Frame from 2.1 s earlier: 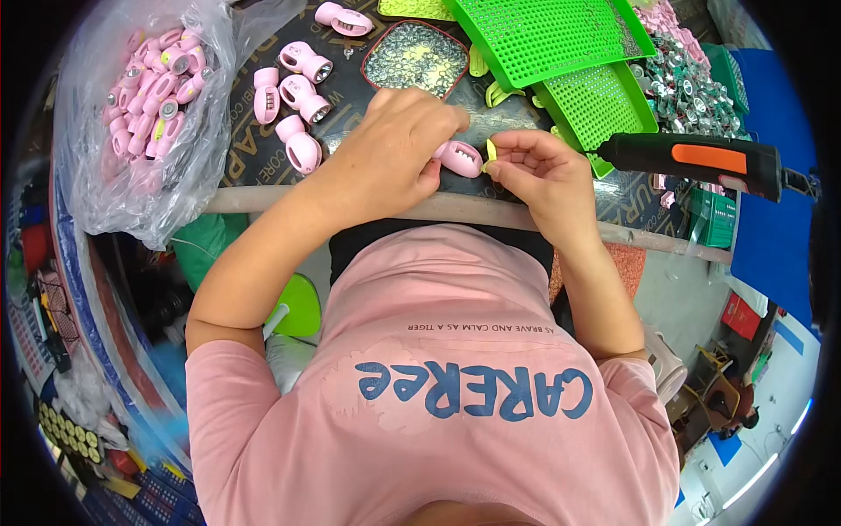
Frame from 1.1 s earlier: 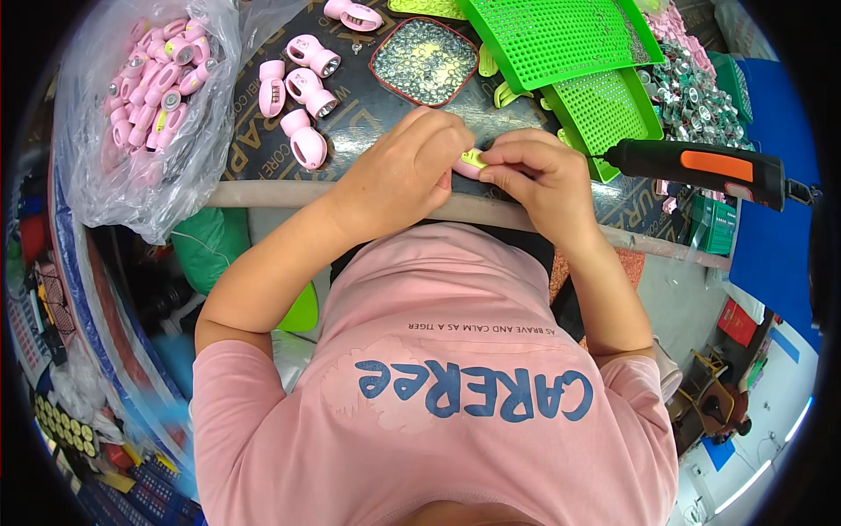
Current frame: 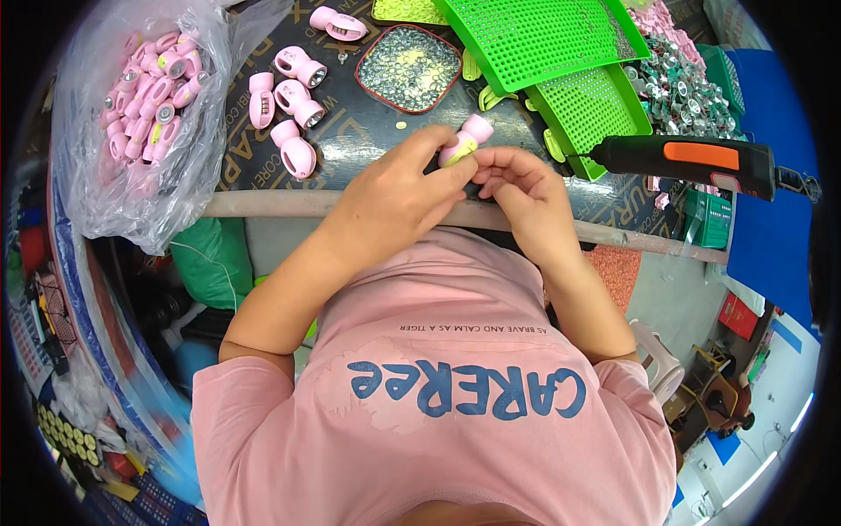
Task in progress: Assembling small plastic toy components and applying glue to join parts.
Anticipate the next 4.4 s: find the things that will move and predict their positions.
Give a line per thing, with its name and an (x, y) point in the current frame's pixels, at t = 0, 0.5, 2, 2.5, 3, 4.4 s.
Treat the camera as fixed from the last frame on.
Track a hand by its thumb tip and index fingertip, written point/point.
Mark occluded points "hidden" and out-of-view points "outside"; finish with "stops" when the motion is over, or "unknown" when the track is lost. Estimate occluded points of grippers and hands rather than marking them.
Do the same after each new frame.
pink toy flashlight: (464, 142) (465, 139) (476, 137) (477, 143) (477, 144) (486, 162)
yellow-green plastic cover: (459, 153) (455, 147) (468, 141) hidden hidden (472, 164)
black and orange electric screwdriver: (690, 159) (690, 159) (630, 99) (622, 95) (621, 100) (704, 169)
left hand: (456, 198)/(472, 164) (455, 184)/(466, 155) (477, 174)/(463, 143) (470, 164)/(467, 140) (452, 158)/(469, 133) (463, 184)/(457, 154)
right hand: (494, 187)/(472, 160) (492, 183)/(469, 150) (539, 76)/(576, 51) (532, 77)/(568, 53) (523, 83)/(563, 58) (504, 212)/(529, 134)

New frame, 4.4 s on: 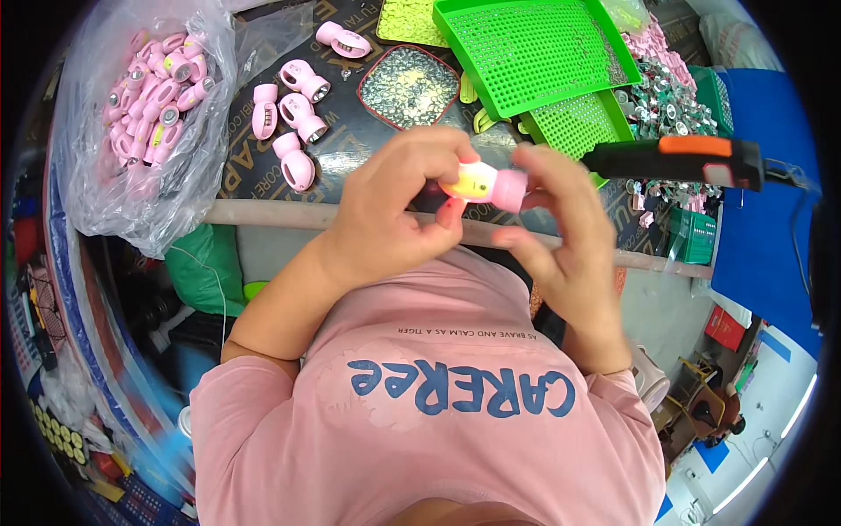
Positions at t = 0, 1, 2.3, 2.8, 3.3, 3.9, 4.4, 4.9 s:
pink toy flashlight: (481, 184) (128, 96) (340, 118) (359, 129) (360, 131) (335, 117) (112, 84) hidden
yellow-green plastic cover: (468, 185) (128, 102) hidden hidden hidden hidden hidden hidden
left hand: (458, 203)/(455, 176) (137, 102)/(116, 91) (300, 143)/(349, 94) (327, 149)/(356, 107) (325, 154)/(354, 108) (310, 134)/(338, 107) (110, 87)/(91, 96) (299, 54)/(303, 38)
right hand: (496, 231)/(523, 160) (423, 243)/(412, 213) (359, 150)/(351, 95) (367, 148)/(356, 104) (369, 153)/(356, 107) (345, 133)/(350, 85) (414, 157)/(418, 110) (384, 166)/(379, 140)

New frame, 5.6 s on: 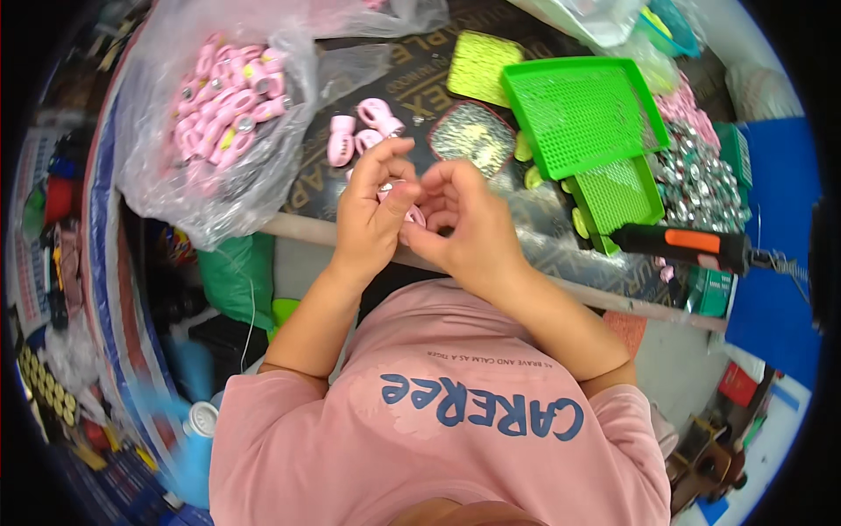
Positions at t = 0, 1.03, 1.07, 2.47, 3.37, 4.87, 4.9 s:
pink toy flashlight: (403, 206) (452, 212) (453, 212) (452, 202) (461, 206) (512, 222) (513, 223)
yellow-green plastic cover: (580, 222) (549, 224) (551, 226) (493, 210) (480, 220) hidden hidden
left hand: (409, 180)/(402, 141) (429, 143)/(473, 176) (426, 144)/(471, 179) (396, 146)/(445, 169) (426, 143)/(460, 173) (473, 233)/(516, 203) (475, 233)/(519, 205)
right hand: (402, 227)/(428, 185) (563, 231)/(564, 221) (567, 231)/(568, 220) (498, 224)/(491, 196) (486, 236)/(479, 194) (526, 234)/(533, 210) (526, 233)/(534, 209)

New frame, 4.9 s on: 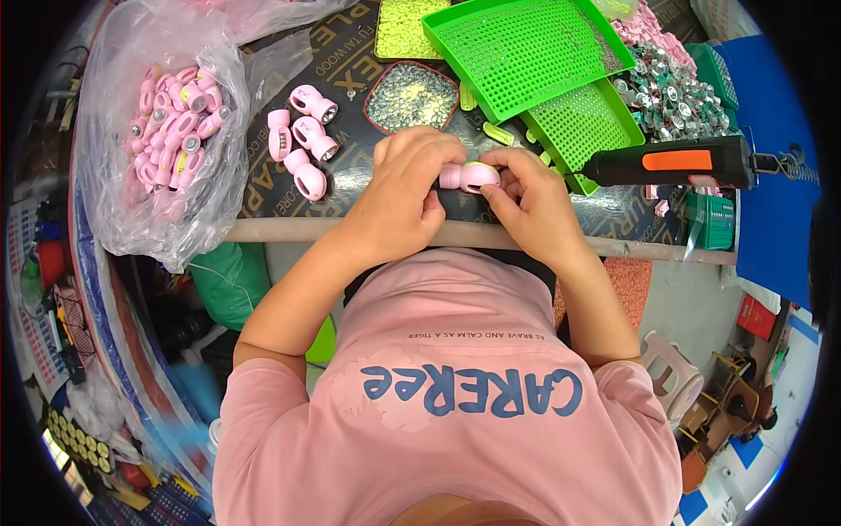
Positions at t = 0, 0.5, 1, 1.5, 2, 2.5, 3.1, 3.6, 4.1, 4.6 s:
black and orange electric screwdriver: (670, 163) (670, 163) (665, 163) (698, 111) (694, 103) (694, 102) (717, 131) (639, 149) (631, 149) (644, 155)
pink toy flashlight: (469, 178) (475, 181) (480, 181) (484, 182) (484, 181) (485, 181) (486, 181) (488, 180) stops
left hand: (428, 197)/(465, 156) (465, 196)/(484, 161) (461, 198)/(483, 163) (465, 201)/(488, 163) (465, 202)/(487, 165) (467, 201)/(487, 164) (467, 201)/(487, 162) (467, 201)/(486, 168) (469, 203)/(488, 171) (474, 201)/(490, 176)
right hand: (487, 186)/(491, 159) (501, 193)/(503, 163) (629, 166)/(641, 134) (658, 76)/(671, 84) (662, 71)/(673, 80) (665, 70)/(676, 80) (709, 96)/(706, 105) (594, 127)/(616, 118) (570, 134)/(600, 121) (572, 147)/(614, 126)

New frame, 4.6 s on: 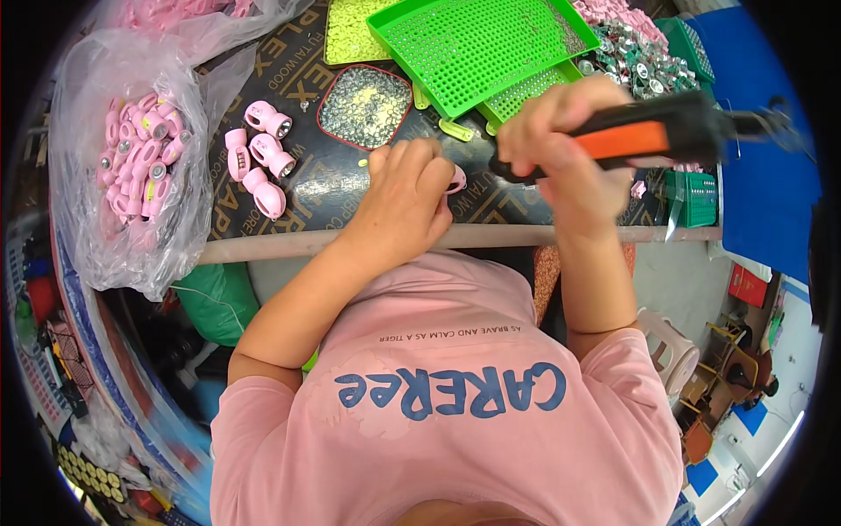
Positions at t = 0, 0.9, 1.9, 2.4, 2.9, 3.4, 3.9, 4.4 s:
black and orange electric screwdriver: (611, 139) outside (550, 72) (520, 64) (512, 56) (512, 53) (536, 73) (543, 77)
pink toy flashlight: (455, 179) (427, 169) (438, 176) (436, 176) (436, 176) (437, 176) (435, 176) hidden
left hand: (438, 201)/(450, 175) (455, 215)/(466, 190) (456, 225)/(468, 197) stops
right hand: (525, 141)/(571, 113) outside (464, 82)/(493, 64) (435, 88)/(466, 88) (435, 87)/(455, 70) (432, 79)/(462, 76) (471, 78)/(496, 63) (481, 81)/(504, 64)

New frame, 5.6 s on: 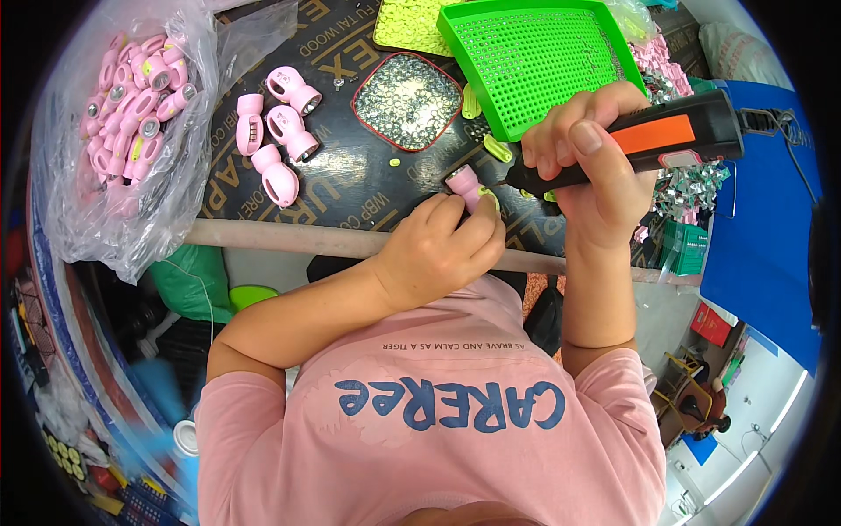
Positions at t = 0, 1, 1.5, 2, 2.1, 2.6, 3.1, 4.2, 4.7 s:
black and orange electric screwdriver: (631, 142) (631, 140) (626, 131) (619, 125) (618, 123) (648, 150) (666, 214) (686, 143) (686, 143)
pink toy flashlight: hidden (467, 191) (466, 193) (466, 195) (465, 194) (469, 194) (452, 171) (490, 233) (489, 230)
yellow-green plastic cover: hidden (483, 193) (482, 195) (483, 197) (483, 196) (485, 196) (452, 152) hidden hidden
right hand: (575, 126)/(593, 119) (574, 128)/(596, 117) (568, 124)/(590, 114) (584, 117)/(594, 118) (589, 112)/(596, 116) (606, 139)/(622, 122) (598, 219)/(658, 148) (498, 255)/(521, 222) (491, 253)/(516, 219)

